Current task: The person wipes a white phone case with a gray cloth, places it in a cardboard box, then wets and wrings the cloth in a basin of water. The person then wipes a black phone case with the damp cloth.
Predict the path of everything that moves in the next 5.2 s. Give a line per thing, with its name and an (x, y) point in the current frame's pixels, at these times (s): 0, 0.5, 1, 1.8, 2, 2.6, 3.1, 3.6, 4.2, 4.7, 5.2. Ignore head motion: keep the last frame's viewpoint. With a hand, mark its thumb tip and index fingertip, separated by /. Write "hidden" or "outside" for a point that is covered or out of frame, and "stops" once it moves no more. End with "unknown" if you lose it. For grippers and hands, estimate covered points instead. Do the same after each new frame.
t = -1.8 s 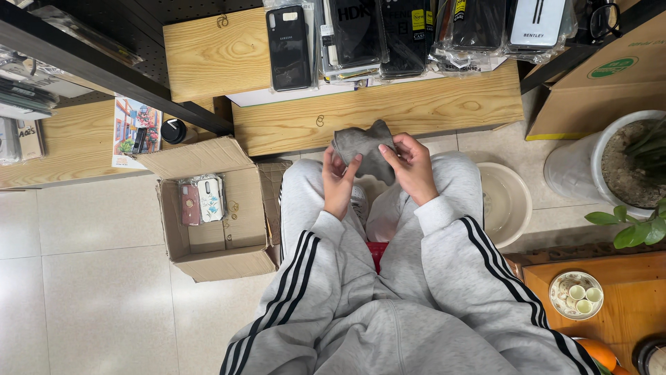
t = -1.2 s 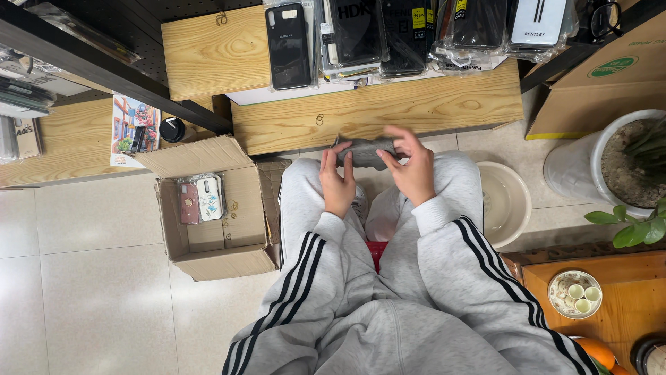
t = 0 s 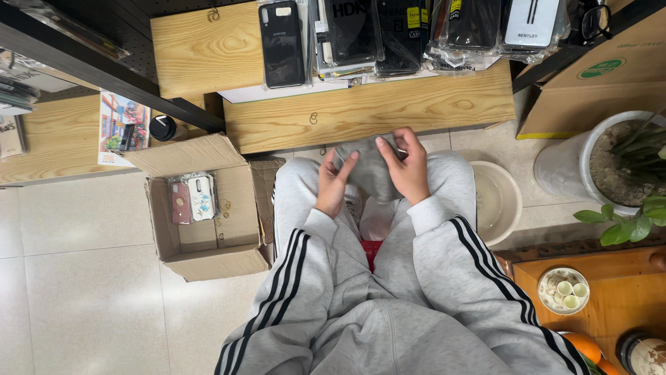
gray cloth: (368, 164) (366, 162) (374, 156) (368, 156) (369, 166) (375, 157) (379, 169) (388, 153) (401, 153) (401, 164) (383, 213)
black phone case in clear wrapper: (282, 44) (282, 44) (282, 44) (282, 44) (282, 44) (282, 44) (282, 44) (282, 44) (281, 45) (296, 134) (337, 211)
left hand: (358, 152)/(356, 145) (339, 153)/(341, 151) (370, 165)/(359, 138) (356, 160)/(352, 155) (356, 164)/(355, 174) (351, 166)/(370, 174) (378, 172)/(373, 173) (377, 163)/(377, 162) (268, 74)/(269, 86) (279, 166)/(279, 170) (329, 234)/(328, 214)
right hand: (382, 139)/(393, 140) (363, 154)/(366, 139) (386, 136)/(389, 136) (381, 153)/(380, 139) (382, 149)/(382, 150) (392, 143)/(404, 133) (383, 149)/(388, 127) (381, 137)/(369, 132) (396, 135)/(381, 134) (390, 153)/(386, 156) (371, 213)/(379, 221)

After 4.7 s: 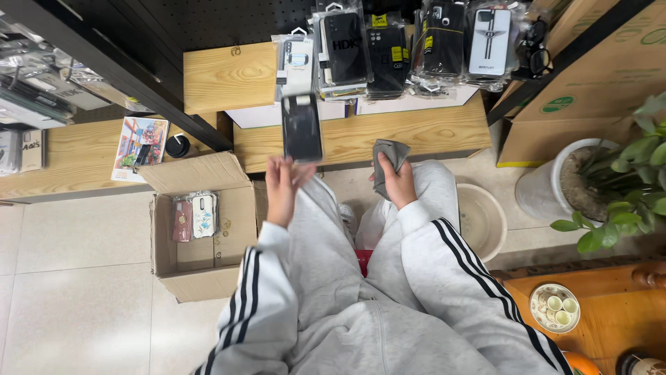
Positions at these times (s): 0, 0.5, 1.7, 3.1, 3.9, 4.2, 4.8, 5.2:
gray cloth: (389, 165) (373, 197) (365, 204) (388, 189) (357, 211) (380, 193) (362, 202) (351, 219)
black phone case in clear wrapper: (302, 127) (333, 195) (329, 247) (350, 232) (348, 221) (351, 228) (352, 223) (345, 227)
left hand: (285, 158)/(285, 163) (326, 218)/(326, 202) (329, 255)/(326, 257) (345, 256)/(343, 211) (344, 245)/(339, 203) (346, 250)/(345, 207) (348, 243)/(347, 205) (345, 247)/(340, 204)
right hand: (380, 154)/(376, 159) (364, 196)/(370, 204) (360, 213)/(362, 199) (380, 196)/(387, 189) (359, 224)/(355, 206) (375, 201)/(379, 191) (357, 214)/(358, 198) (350, 238)/(345, 219)

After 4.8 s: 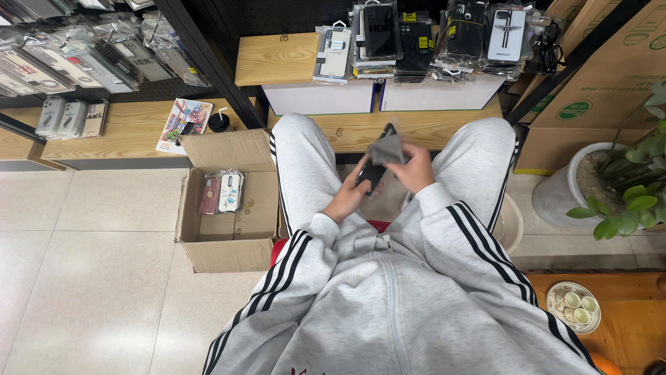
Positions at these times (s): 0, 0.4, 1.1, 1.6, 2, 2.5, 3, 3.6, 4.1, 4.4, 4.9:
gray cloth: (386, 151) (374, 168) (412, 135) (391, 147) (418, 134) (386, 151) (378, 164) (398, 143) (379, 154) (367, 172) (388, 147)
black phone case in clear wrapper: (377, 159) (371, 155) (381, 161) (372, 155) (382, 159) (361, 146) (357, 146) (373, 151) (373, 150) (365, 144) (363, 145)
left hand: (370, 186)/(372, 153) (368, 185)/(367, 144) (369, 189)/(376, 152) (364, 185)/(366, 148) (369, 190)/(376, 152) (357, 178)/(362, 161) (351, 169)/(351, 170) (369, 182)/(367, 152) (349, 156)/(366, 149) (344, 155)/(363, 150) (334, 153)/(357, 155)
right hand: (380, 163)/(383, 147) (372, 187)/(369, 168) (401, 146)/(411, 135) (387, 160)/(390, 144) (409, 141)/(418, 130) (378, 164)/(382, 146) (376, 182)/(375, 166) (391, 149)/(395, 138) (377, 163)/(377, 152) (367, 179)/(363, 174) (388, 153)/(387, 143)

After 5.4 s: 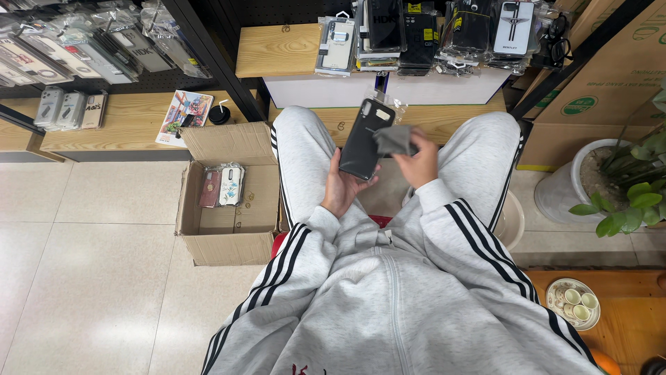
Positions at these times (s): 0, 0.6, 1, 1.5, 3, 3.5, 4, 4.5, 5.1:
gray cloth: (393, 141) (408, 134) (380, 152) (383, 149) (423, 129) (414, 132) (378, 158) (391, 145) (380, 157)
black phone case in clear wrapper: (366, 141) (380, 149) (379, 151) (378, 145) (384, 152) (370, 143) (359, 136) (379, 146) (376, 144)
left hand: (337, 148)/(367, 151) (353, 150)/(378, 149) (343, 150)/(370, 149) (357, 151)/(367, 139) (370, 156)/(373, 140) (350, 147)/(359, 147) (342, 145)/(352, 143) (369, 158)/(370, 142) (372, 174)/(370, 140)
right hand: (388, 146)/(391, 135) (399, 140)/(406, 128) (373, 159)/(375, 148) (381, 155)/(382, 147) (415, 134)/(422, 126) (403, 141)/(411, 127) (378, 167)/(373, 157) (382, 152)/(386, 140) (377, 169)/(378, 154)

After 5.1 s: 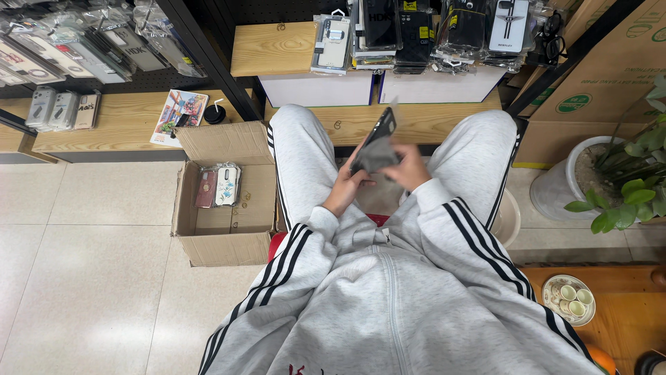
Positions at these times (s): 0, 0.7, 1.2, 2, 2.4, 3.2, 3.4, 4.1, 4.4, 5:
gray cloth: (377, 155) (376, 155) (417, 128) (379, 153) (415, 130) (384, 150) (388, 146) (387, 144) (381, 152) (389, 142)
black phone case in clear wrapper: (373, 143) (377, 148) (377, 147) (363, 138) (380, 150) (374, 144) (370, 140) (358, 136) (356, 135) (363, 137)
left hand: (369, 172)/(367, 138) (369, 178)/(372, 146) (377, 176)/(383, 160) (356, 169)/(356, 156) (370, 181)/(373, 144) (360, 175)/(369, 141) (364, 178)/(370, 138) (354, 149)/(358, 147) (351, 148)/(355, 148) (360, 146)/(363, 150)
right hand: (373, 167)/(375, 152) (370, 173)/(370, 152) (407, 137)/(415, 126) (369, 166)/(372, 148) (402, 140)/(411, 125) (379, 164)/(381, 158) (377, 157)/(380, 159) (376, 155)/(380, 147) (375, 168)/(376, 147) (380, 155)/(385, 138)

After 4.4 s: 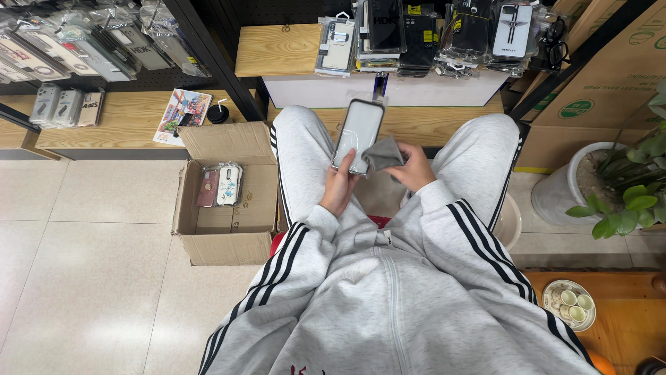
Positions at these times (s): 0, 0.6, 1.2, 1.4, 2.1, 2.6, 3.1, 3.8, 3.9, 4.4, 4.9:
gray cloth: (383, 154) (391, 144) (411, 133) (383, 150) (375, 160) (384, 152) (409, 136) (391, 144) (383, 153) (385, 152) (418, 131)
black phone case in clear wrapper: (358, 136) (365, 139) (388, 164) (384, 158) (378, 155) (380, 153) (383, 157) (373, 144) (367, 143) (362, 141) (371, 146)
left hand: (354, 150)/(357, 149) (363, 148)/(365, 151) (389, 177)/(392, 167) (385, 170)/(389, 167) (381, 175)/(383, 169) (385, 176)/(387, 161) (391, 178)/(394, 163) (380, 166)/(381, 155) (370, 162)/(371, 154) (368, 159)/(364, 151) (380, 161)/(376, 155)
right hand: (377, 169)/(378, 149) (382, 156)/(387, 140) (401, 144)/(411, 131) (377, 157)/(380, 145) (371, 173)/(372, 159) (381, 165)/(382, 148) (400, 146)/(405, 133) (389, 160)/(391, 146) (377, 165)/(376, 149) (383, 166)/(381, 151) (410, 140)/(416, 126)

